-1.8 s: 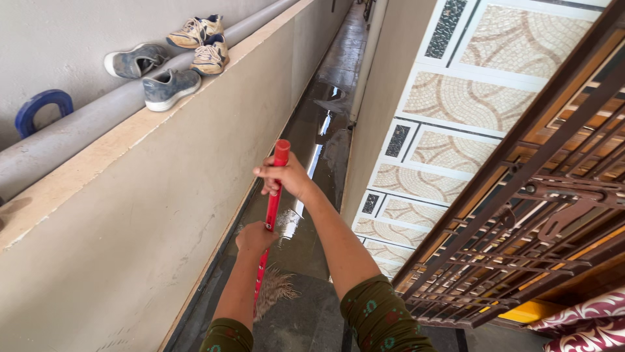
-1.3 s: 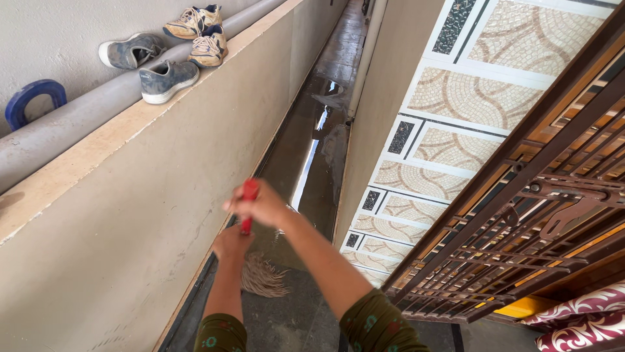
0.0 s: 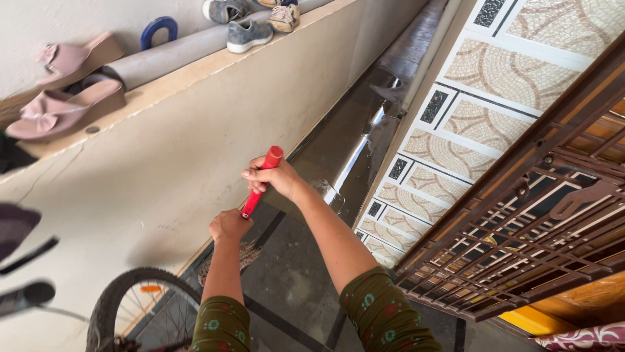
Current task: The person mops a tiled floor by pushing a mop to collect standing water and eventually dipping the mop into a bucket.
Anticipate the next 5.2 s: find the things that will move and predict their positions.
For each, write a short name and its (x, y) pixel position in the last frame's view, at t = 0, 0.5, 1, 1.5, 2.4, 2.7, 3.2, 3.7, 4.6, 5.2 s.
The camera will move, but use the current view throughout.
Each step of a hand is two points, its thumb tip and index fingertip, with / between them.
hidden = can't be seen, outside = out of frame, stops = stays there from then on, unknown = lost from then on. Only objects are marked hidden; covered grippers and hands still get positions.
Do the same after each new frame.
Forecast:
red-handled string mop: (248, 210) (265, 232) (294, 276) (305, 295) outside outside outside outside outside outside
left hand: (250, 222)/(240, 220) (274, 241)/(264, 235) (305, 278)/(297, 272) (317, 287)/(308, 280) outside outside outside outside outside outside
right hand: (242, 172)/(261, 181) (241, 187)/(265, 194) (260, 220)/(280, 227) (274, 272)/(295, 281) outside outside outside outside outside outside

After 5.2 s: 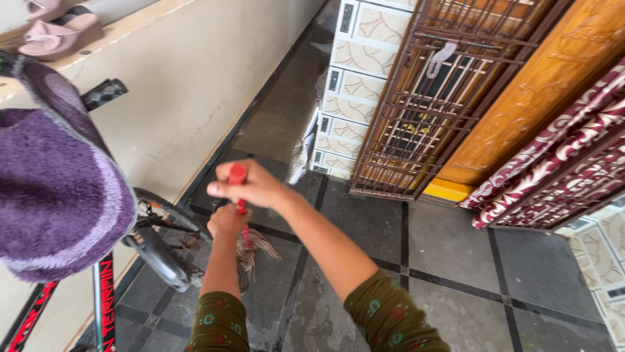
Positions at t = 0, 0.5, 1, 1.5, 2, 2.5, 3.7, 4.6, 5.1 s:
red-handled string mop: (242, 213) (245, 222) (285, 217) (324, 228) (334, 236) (339, 232) (367, 244) (365, 261) (418, 263)
left hand: (252, 213)/(238, 211) (251, 220)/(239, 220) (299, 220)/(290, 218) (338, 236)/(325, 232) (341, 241)/(330, 238) (340, 238)/(332, 235) (372, 244)/(355, 244) (379, 258)/(369, 238) (407, 264)/(396, 258)
right hand: (210, 189)/(235, 191) (223, 220)/(241, 220) (253, 181)/(274, 189) (315, 152)/(325, 162) (333, 153)/(340, 173) (340, 152)/(353, 173) (370, 193)/(382, 208) (377, 252)/(400, 264) (433, 205)/(442, 216)

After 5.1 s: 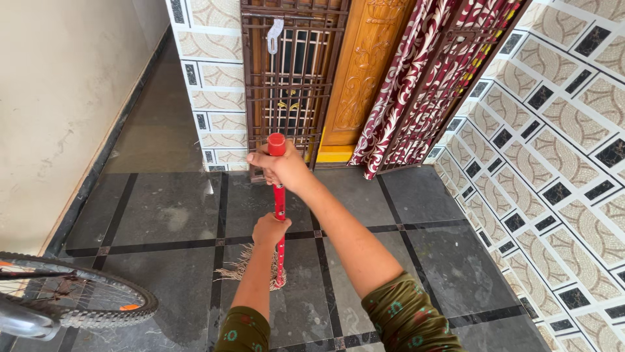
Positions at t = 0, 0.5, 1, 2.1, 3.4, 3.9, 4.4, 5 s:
red-handled string mop: (280, 215) (269, 226) (318, 214) (323, 226) (359, 245) (353, 260) (368, 259) (388, 255)
left hand: (287, 221)/(279, 220) (291, 217)/(282, 218) (322, 222)/(317, 221) (338, 220)/(332, 220) (360, 248)/(349, 247) (351, 262)/(340, 256) (361, 256)/(349, 254) (376, 257)/(366, 253)
right hand: (248, 157)/(262, 165) (248, 202)/(274, 208) (299, 153)/(315, 164) (321, 191)/(337, 205) (355, 188)/(369, 204) (343, 212)/(363, 227) (365, 211)/(380, 222) (411, 195)/(421, 208)

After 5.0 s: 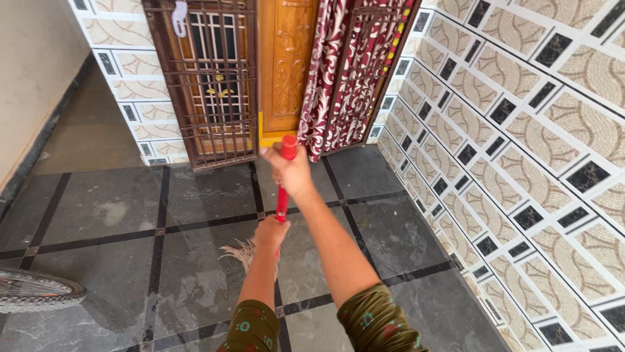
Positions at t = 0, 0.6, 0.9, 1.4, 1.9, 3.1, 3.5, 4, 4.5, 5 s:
red-handled string mop: (281, 213) (271, 213) (246, 217) (246, 206) (214, 224) (184, 229) (180, 227) (144, 246) (122, 246) (106, 250)
left hand: (288, 223)/(282, 221) (279, 222)/(273, 220) (256, 223)/(248, 220) (253, 216)/(247, 218) (224, 230)/(218, 225) (199, 233)/(190, 231) (197, 234)/(187, 234) (166, 247)/(156, 246) (154, 247)/(146, 249) (142, 250)/(136, 251)
right hand: (263, 148)/(277, 160) (254, 140)/(267, 153) (219, 184)/(238, 195) (224, 143)/(243, 151) (188, 198)/(205, 205) (155, 211)/(176, 212) (144, 169)/(167, 172) (98, 234)/(128, 231) (52, 204)/(90, 201) (22, 212)/(55, 211)

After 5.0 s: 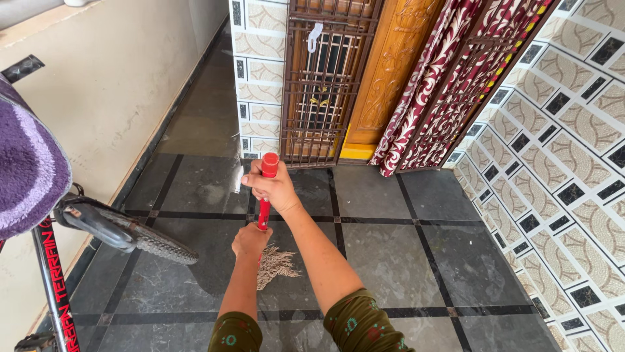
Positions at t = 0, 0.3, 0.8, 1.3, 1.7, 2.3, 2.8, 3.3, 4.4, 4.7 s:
red-handled string mop: (263, 223) (262, 222) (262, 214) (270, 208) (280, 205) (250, 212) (232, 222) (221, 219) (122, 249) (109, 249)
left hand: (271, 229)/(262, 230) (270, 229)/(262, 228) (269, 222)/(260, 222) (275, 218)/(266, 219) (284, 214)/(276, 216) (258, 221)/(249, 218) (241, 228)/(235, 228) (235, 230)/(224, 229) (152, 253)/(139, 252) (142, 251)/(127, 253)
right hand: (244, 179)/(264, 183) (243, 178)/(262, 181) (245, 166)/(262, 171) (260, 153)/(280, 160) (279, 149)/(296, 156) (234, 184)/(246, 188) (207, 206)/(220, 206) (198, 150)/(222, 158) (38, 203)/(84, 199) (25, 217)/(62, 214)

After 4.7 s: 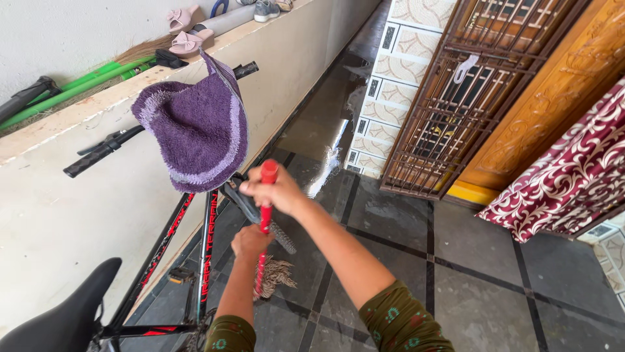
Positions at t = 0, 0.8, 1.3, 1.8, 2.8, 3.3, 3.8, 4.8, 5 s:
red-handled string mop: (265, 227) (248, 231) (234, 222) (238, 216) (235, 226) (237, 199) (257, 191) (258, 238) (261, 263)
left hand: (274, 235)/(260, 233) (253, 255)/(244, 235) (256, 241)/(231, 222) (261, 215)/(241, 212) (243, 222)/(234, 218) (242, 206)/(231, 207) (260, 205)/(249, 204) (269, 238)/(261, 234) (271, 259)/(264, 256)
right hand: (242, 186)/(263, 191) (242, 259)/(254, 247) (218, 210)/(236, 216) (198, 201)/(216, 204) (229, 240)/(230, 235) (241, 186)/(239, 184) (263, 149)/(271, 154) (244, 224)/(251, 227) (248, 244)/(260, 251)

